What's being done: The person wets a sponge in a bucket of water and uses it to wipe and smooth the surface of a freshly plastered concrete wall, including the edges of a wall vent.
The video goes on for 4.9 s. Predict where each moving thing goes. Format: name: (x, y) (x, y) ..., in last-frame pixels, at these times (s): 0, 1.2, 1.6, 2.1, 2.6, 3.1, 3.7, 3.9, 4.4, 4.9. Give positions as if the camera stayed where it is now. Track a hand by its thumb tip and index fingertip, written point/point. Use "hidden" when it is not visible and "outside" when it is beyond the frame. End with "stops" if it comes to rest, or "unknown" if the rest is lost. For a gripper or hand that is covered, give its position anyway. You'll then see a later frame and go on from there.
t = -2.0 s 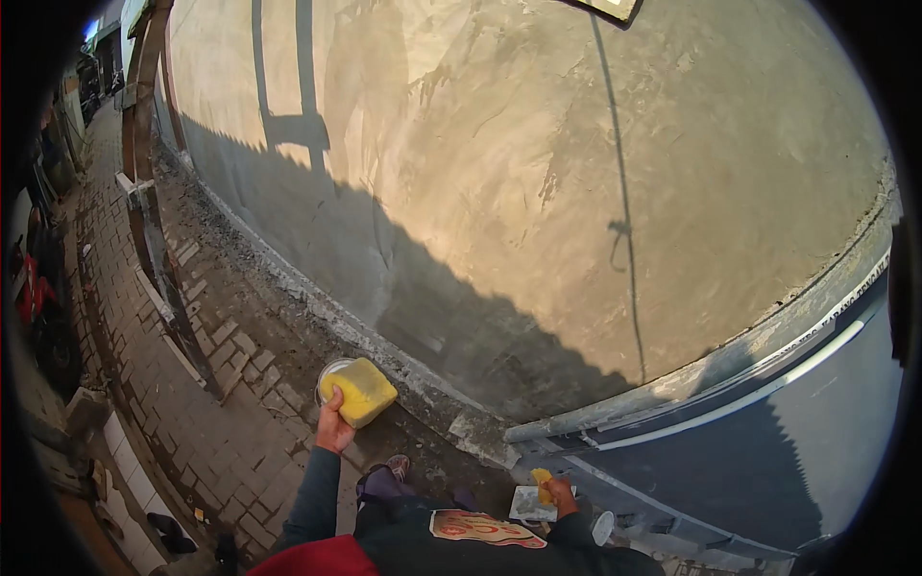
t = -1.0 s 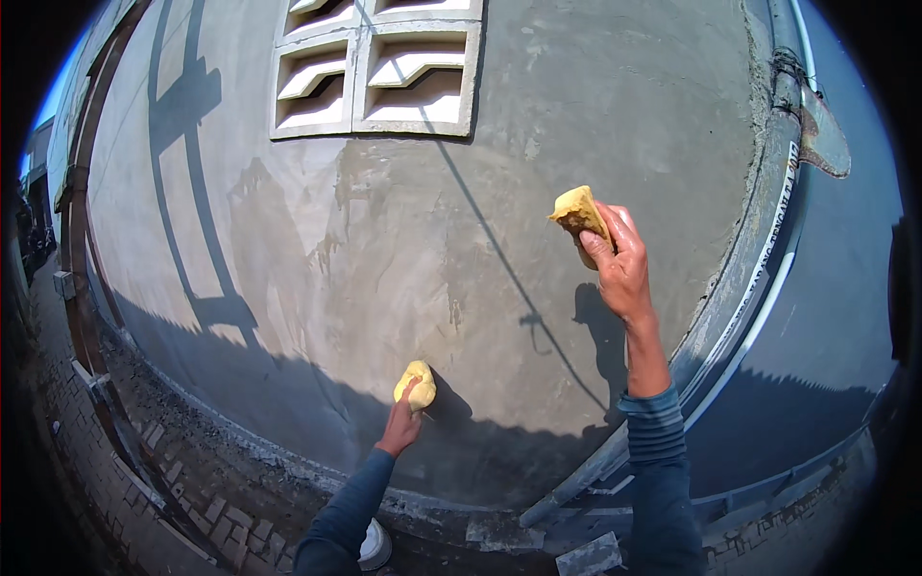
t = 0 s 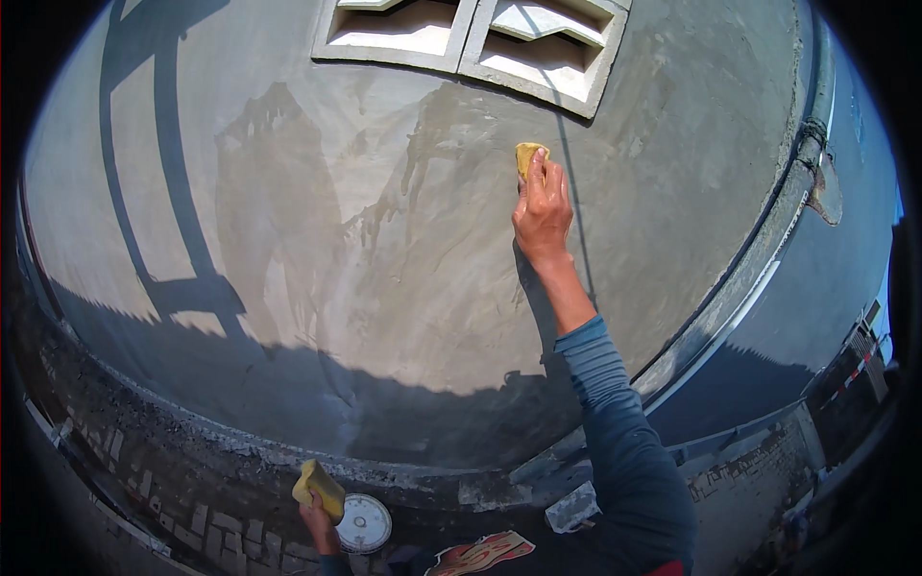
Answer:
large yellow sponge: (320, 491) (310, 485) (312, 498) (290, 504) (284, 508) (337, 289) (424, 350) (400, 373) (480, 119) (416, 145)
small folded yellow sponge: (532, 161) (487, 91) (580, 126) (585, 143) (596, 160) (441, 321) (548, 477) (555, 481) (525, 479) (497, 475)
left hand: (309, 483)/(309, 477) (297, 477)/(304, 471) (293, 488)/(303, 481) (271, 501)/(284, 490) (260, 513)/(272, 499) (346, 311)/(320, 277) (440, 364)/(431, 340) (416, 373)/(404, 358) (511, 142)/(491, 91) (405, 188)/(425, 144)
right hand: (525, 179)/(537, 152) (477, 113)/(506, 88) (538, 129)/(567, 117) (538, 149)/(558, 124) (591, 181)/(589, 145) (456, 335)/(445, 313) (552, 479)/(547, 469) (555, 482)/(550, 474) (524, 480)/(518, 474) (497, 475)/(490, 470)

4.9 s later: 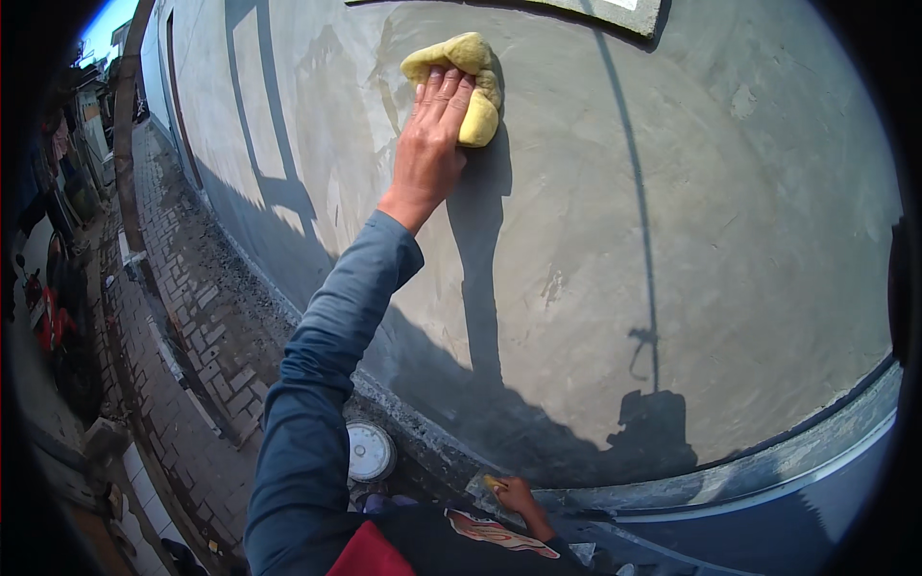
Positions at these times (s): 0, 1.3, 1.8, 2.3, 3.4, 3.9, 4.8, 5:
large yellow sponge: (460, 84) (639, 190) (369, 340) (362, 398) (337, 429) (333, 299) (383, 244) (426, 157)
small folded yellow sponge: (493, 484) (528, 523) (737, 348) (419, 299) (529, 84) (426, 359) (520, 439) (534, 404)
left hand: (449, 130)/(466, 82) (631, 237)/(667, 185) (386, 345)/(383, 336) (360, 393)/(363, 391) (323, 417)/(340, 418) (332, 308)/(335, 290) (423, 254)/(388, 230) (442, 201)/(431, 146)
right hand: (491, 484)/(491, 476) (529, 522)/(530, 516) (734, 351)/(754, 337) (450, 308)/(432, 285) (540, 135)/(508, 97) (441, 374)/(428, 351) (523, 445)/(522, 428) (536, 411)/(535, 391)

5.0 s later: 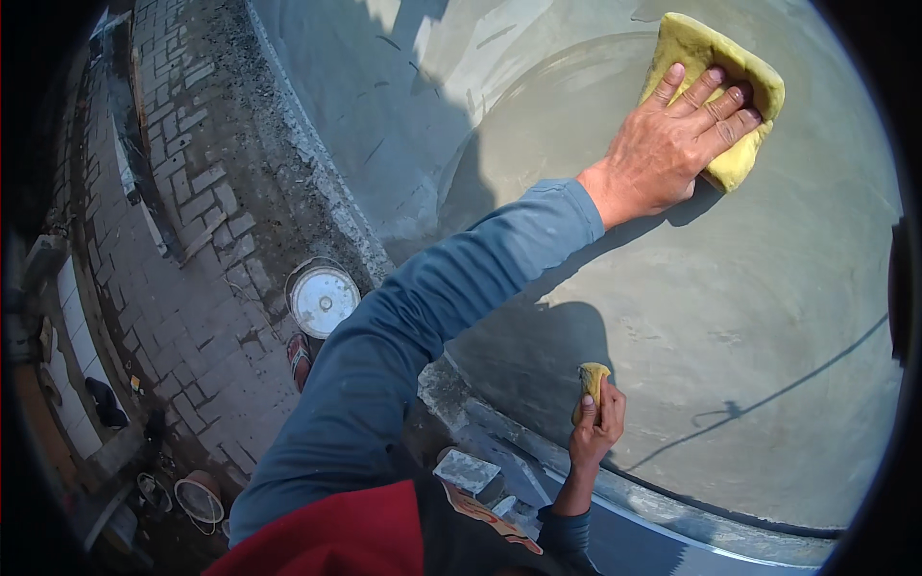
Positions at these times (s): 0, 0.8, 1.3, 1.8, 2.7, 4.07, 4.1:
large yellow sponge: (715, 98) (341, 274) (501, 179) (372, 227) (360, 77) (304, 198) (304, 198)
small folded yellow sponge: (592, 384) (415, 217) (419, 312) (538, 242) (448, 376) (394, 57) (385, 53)
left hand: (677, 144)/(745, 109) (345, 285)/(342, 260) (467, 181)/(498, 178) (368, 230)/(374, 210) (379, 94)/(381, 71) (296, 194)/(302, 192) (297, 194)/(302, 191)
right hand: (590, 392)/(600, 373) (422, 234)/(416, 215) (423, 326)/(421, 306) (530, 246)/(537, 244) (444, 380)/(454, 371) (396, 64)/(393, 56) (392, 64)/(390, 57)

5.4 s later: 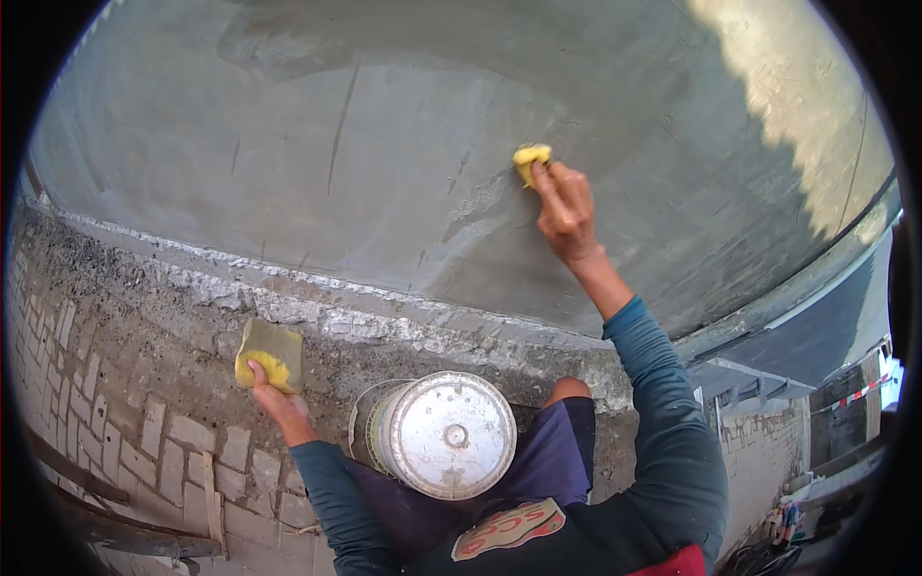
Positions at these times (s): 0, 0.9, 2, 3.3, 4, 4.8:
large yellow sponge: (269, 356) (285, 376) (293, 372) (295, 369) (312, 406) (400, 292)
small folded yellow sponge: (532, 161) (547, 135) (360, 269) (369, 246) (540, 184) (480, 250)
left hand: (248, 357)/(257, 346) (259, 375)/(267, 361) (268, 367)/(278, 353) (267, 360)/(279, 350) (282, 406)/(291, 388) (391, 290)/(365, 266)
right hand: (556, 183)/(543, 157) (541, 175)/(530, 143) (370, 273)/(362, 267) (404, 234)/(372, 222) (523, 223)/(520, 197) (490, 256)/(483, 237)

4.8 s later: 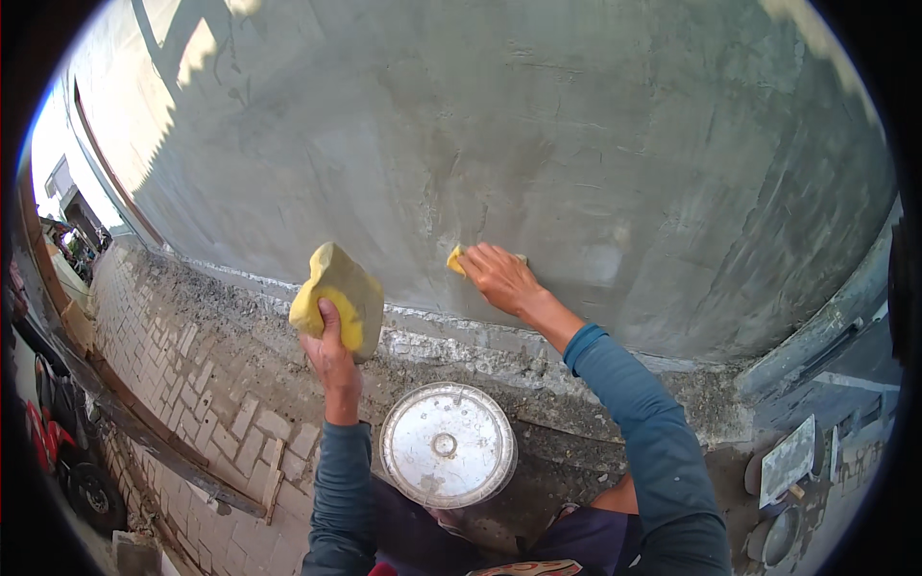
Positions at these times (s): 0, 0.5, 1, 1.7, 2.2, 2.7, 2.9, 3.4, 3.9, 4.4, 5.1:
large yellow sponge: (339, 300) (419, 216) (380, 131) (414, 308) (405, 313) (593, 331) (441, 302) (562, 297) (410, 202) (402, 328) (365, 354)
small folded yellow sponge: (460, 259) (636, 325) (620, 383) (608, 404) (605, 405) (605, 407) (616, 409) (603, 405) (600, 381) (482, 101) (402, 267)
left hand: (317, 296)/(314, 281) (449, 238)/(436, 210) (391, 168)/(378, 129) (423, 310)/(405, 299) (407, 319)/(393, 300) (565, 315)/(569, 312) (433, 284)/(433, 281) (546, 281)/(545, 277) (429, 218)/(407, 198) (383, 316)/(385, 306) (345, 339)/(354, 332)
right hand: (474, 263)/(457, 245) (632, 335)/(631, 313) (619, 387)/(619, 364) (611, 407)/(608, 389) (606, 408)/(603, 391) (608, 409)/(604, 393) (616, 408)/(613, 392) (605, 405)/(601, 389) (600, 379)/(597, 363) (490, 128)/(477, 103) (426, 254)/(407, 247)

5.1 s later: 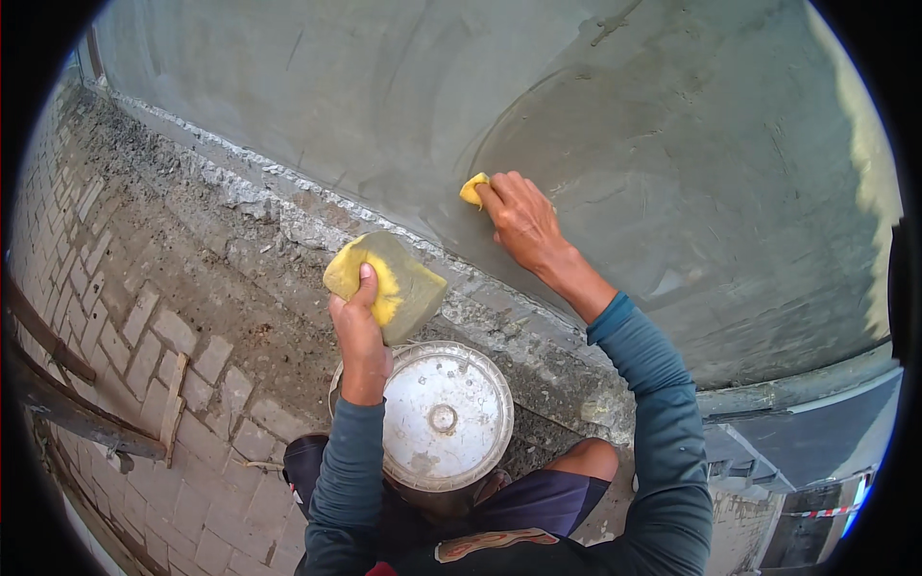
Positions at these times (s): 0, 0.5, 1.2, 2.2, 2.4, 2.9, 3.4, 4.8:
large yellow sponge: (385, 284) (383, 289) (405, 286) (357, 270) (347, 265) (379, 253) hidden (724, 116)
small folded yellow sponge: (475, 190) (536, 128) (690, 77) outside outside (669, 32) (557, 332) (522, 394)
left hand: (366, 257)/(371, 246) (371, 260)/(372, 248) (391, 260)/(388, 245) (347, 246)/(348, 236) (333, 243)/(335, 234) (368, 234)/(360, 215) unknown
right hand: (512, 191)/(497, 172) (570, 141)/(559, 125) (695, 126)/(695, 81) outside outside (702, 72)/(700, 45) (561, 343)/(561, 324) (530, 398)/(519, 389)

